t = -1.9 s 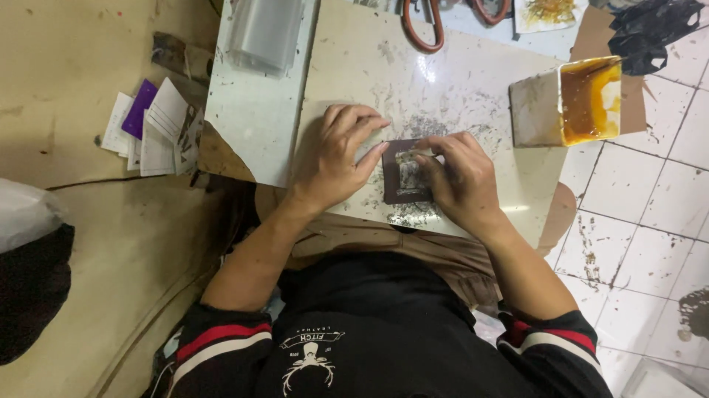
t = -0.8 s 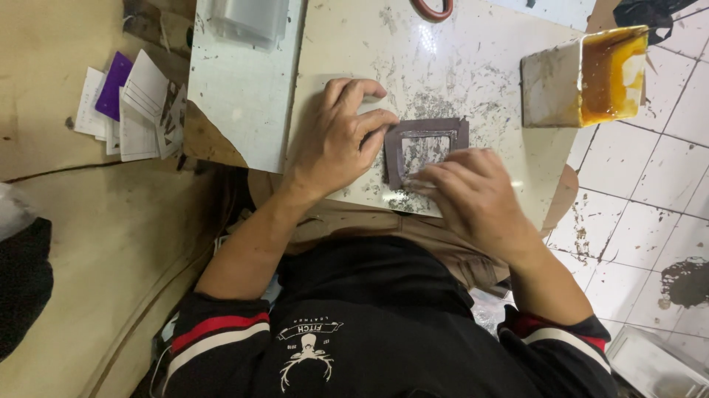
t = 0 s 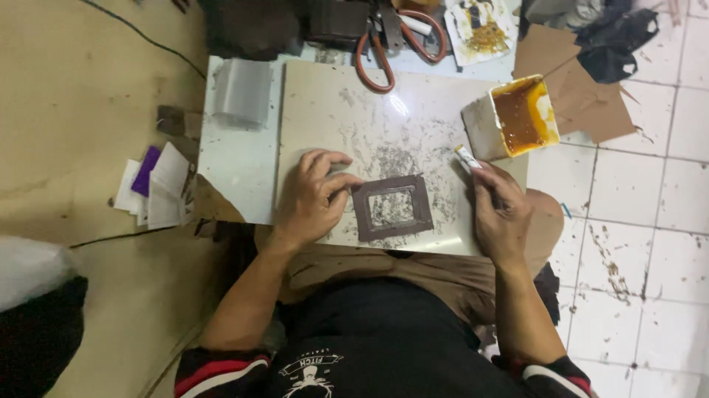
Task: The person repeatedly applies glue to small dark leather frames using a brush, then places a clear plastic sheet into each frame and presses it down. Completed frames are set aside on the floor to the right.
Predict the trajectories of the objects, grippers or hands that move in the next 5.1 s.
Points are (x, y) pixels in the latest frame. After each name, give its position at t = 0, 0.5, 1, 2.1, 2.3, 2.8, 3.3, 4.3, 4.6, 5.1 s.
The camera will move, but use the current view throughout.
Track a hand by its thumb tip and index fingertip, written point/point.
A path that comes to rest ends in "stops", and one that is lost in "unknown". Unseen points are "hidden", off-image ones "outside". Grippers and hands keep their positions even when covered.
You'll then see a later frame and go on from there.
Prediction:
clear plastic sheet: hidden hidden (244, 90) (402, 213) (398, 213) (390, 214) (389, 208) (386, 208) (385, 209) (378, 210)
left hand: (344, 187)/(356, 185) (243, 116)/(233, 103) (234, 96)/(236, 102) (392, 209)/(392, 210) (384, 210)/(379, 219) (370, 216)/(364, 224) (370, 210)/(360, 220) (367, 210)/(357, 222) (369, 212)/(358, 223) (369, 224)/(371, 209)
right hand: (476, 179)/(473, 171) (476, 183)/(474, 166) (469, 181)/(466, 169) (416, 210)/(419, 203) (421, 208)/(423, 206) (409, 205)/(416, 213) (407, 201)/(416, 208) (405, 201)/(418, 209) (401, 198)/(406, 197) (372, 190)/(395, 147)

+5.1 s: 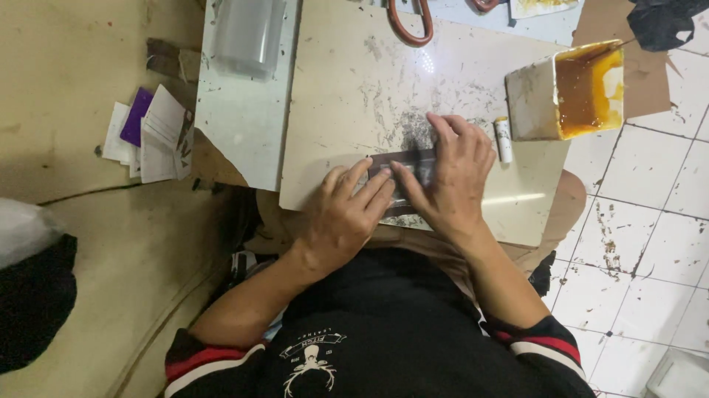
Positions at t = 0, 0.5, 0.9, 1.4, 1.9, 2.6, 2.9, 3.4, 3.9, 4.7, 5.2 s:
dark brown leather frame: (403, 184) (422, 181) (415, 180) (409, 180) (396, 179) (404, 186) (408, 190) (431, 198) (674, 245) outside outside
clear plastic sheet: (401, 184) (424, 182) (418, 180) (409, 180) (394, 179) (404, 186) (407, 190) (431, 198) (671, 243) outside outside
left hand: (389, 198)/(394, 182) (417, 190)/(412, 178) (406, 196)/(409, 186) (391, 213)/(393, 203) (370, 220)/(382, 203) (373, 215)/(373, 199) (369, 176)/(362, 162) (405, 187)/(408, 185) (495, 217)/(519, 208) (525, 222)/(542, 212) (527, 215)/(540, 211)
right hand: (396, 160)/(431, 112) (435, 163)/(474, 108) (441, 196)/(471, 134) (418, 202)/(441, 128) (396, 202)/(394, 131) (381, 148)/(399, 86) (398, 154)/(380, 87) (409, 220)/(404, 151) (687, 248)/(694, 237) (595, 265)/(587, 271) (505, 249)/(496, 255)

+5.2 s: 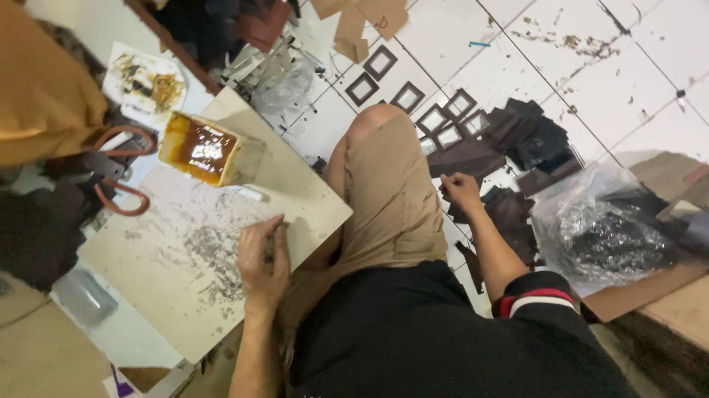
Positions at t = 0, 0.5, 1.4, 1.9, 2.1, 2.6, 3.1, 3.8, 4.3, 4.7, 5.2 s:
small white glue brush: (248, 193) (248, 193) (232, 194) (234, 189) (206, 127) (198, 143) (195, 144) (152, 246) (175, 248) (176, 251) (200, 276)
dark brown leather frame: hidden hidden hidden outside (116, 317) (201, 262) (198, 266) (182, 276) (182, 277) (188, 272) (199, 263)
left hand: (280, 226)/(282, 216) (253, 245)/(247, 238) (65, 247)/(50, 242) outside (87, 312)/(85, 298) (175, 274)/(150, 255) (181, 278)/(143, 261) (169, 281)/(125, 268) (171, 281)/(130, 267) (172, 279)/(152, 264) (183, 272)/(161, 258)
right hand: (438, 178)/(441, 187) (290, 192)/(295, 184) (226, 204)/(226, 195) (222, 198)/(223, 185) (193, 124)/(174, 113) (181, 147)/(171, 141) (175, 150)/(167, 146) (123, 259)/(105, 242) (157, 254)/(154, 248) (158, 257)/(154, 252) (182, 282)/(183, 278)

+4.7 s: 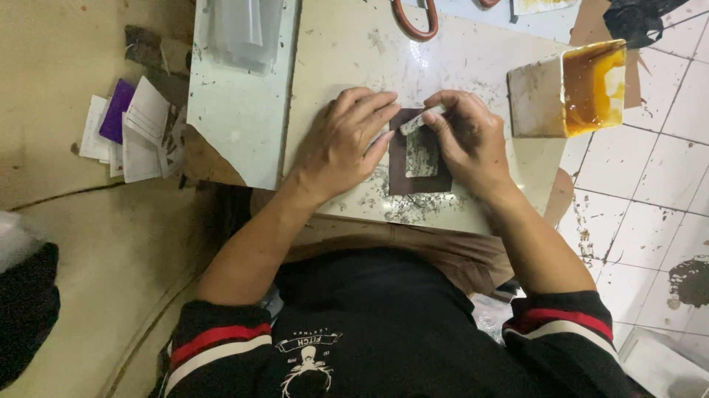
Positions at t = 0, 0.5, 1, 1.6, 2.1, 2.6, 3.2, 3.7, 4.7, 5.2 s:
small white glue brush: (421, 119) (417, 164) (502, 200) (464, 153) (415, 151) (421, 180) (516, 180) (599, 91) (530, 169) (419, 137)
dark brown leather frame: (420, 151) (422, 151) (423, 170) (431, 162) (426, 160) (429, 158) (433, 163) (496, 222) (426, 169) (422, 172)
left hand: (387, 134)/(402, 107) (391, 136)/(394, 104) (415, 156)/(425, 141) (401, 121)/(414, 101) (387, 153)/(384, 144) (385, 153)/(381, 150) (386, 153)/(382, 152) (442, 241)/(505, 239) (392, 144)/(395, 115) (386, 147)/(388, 133)
right hand: (425, 113)/(428, 105) (419, 159)/(422, 154) (507, 201)/(509, 189) (459, 156)/(461, 147) (413, 148)/(418, 140) (424, 180)/(421, 171) (519, 180)/(520, 176) (610, 88)/(611, 82) (531, 173)/(534, 156) (420, 136)/(425, 132)

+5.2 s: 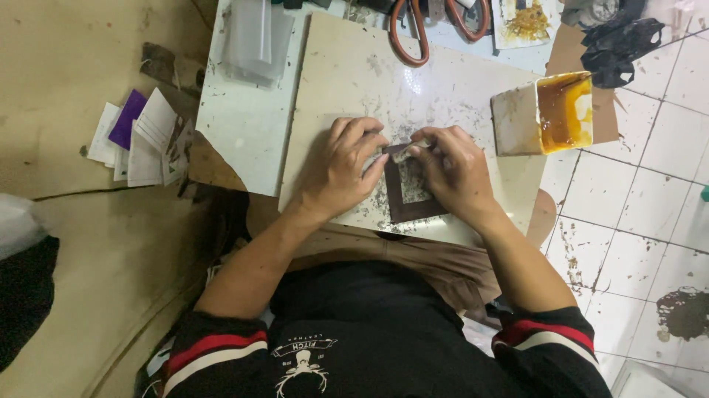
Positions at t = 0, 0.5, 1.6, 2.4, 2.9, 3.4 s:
small white glue brush: (412, 148) (412, 166) (500, 220) (400, 169) (404, 184) (416, 204)
dark brown leather frame: (414, 181) (416, 181) (438, 200) (415, 177) stops
left hand: (381, 158)/(384, 145) (382, 157)/(382, 149) (429, 196)/(435, 194) (376, 170)/(371, 164) stops
right hand: (413, 148)/(418, 144) (415, 168)/(417, 160) (517, 219)/(519, 211) (406, 167)/(406, 160) (409, 182)/(404, 176) (427, 204)/(422, 195)

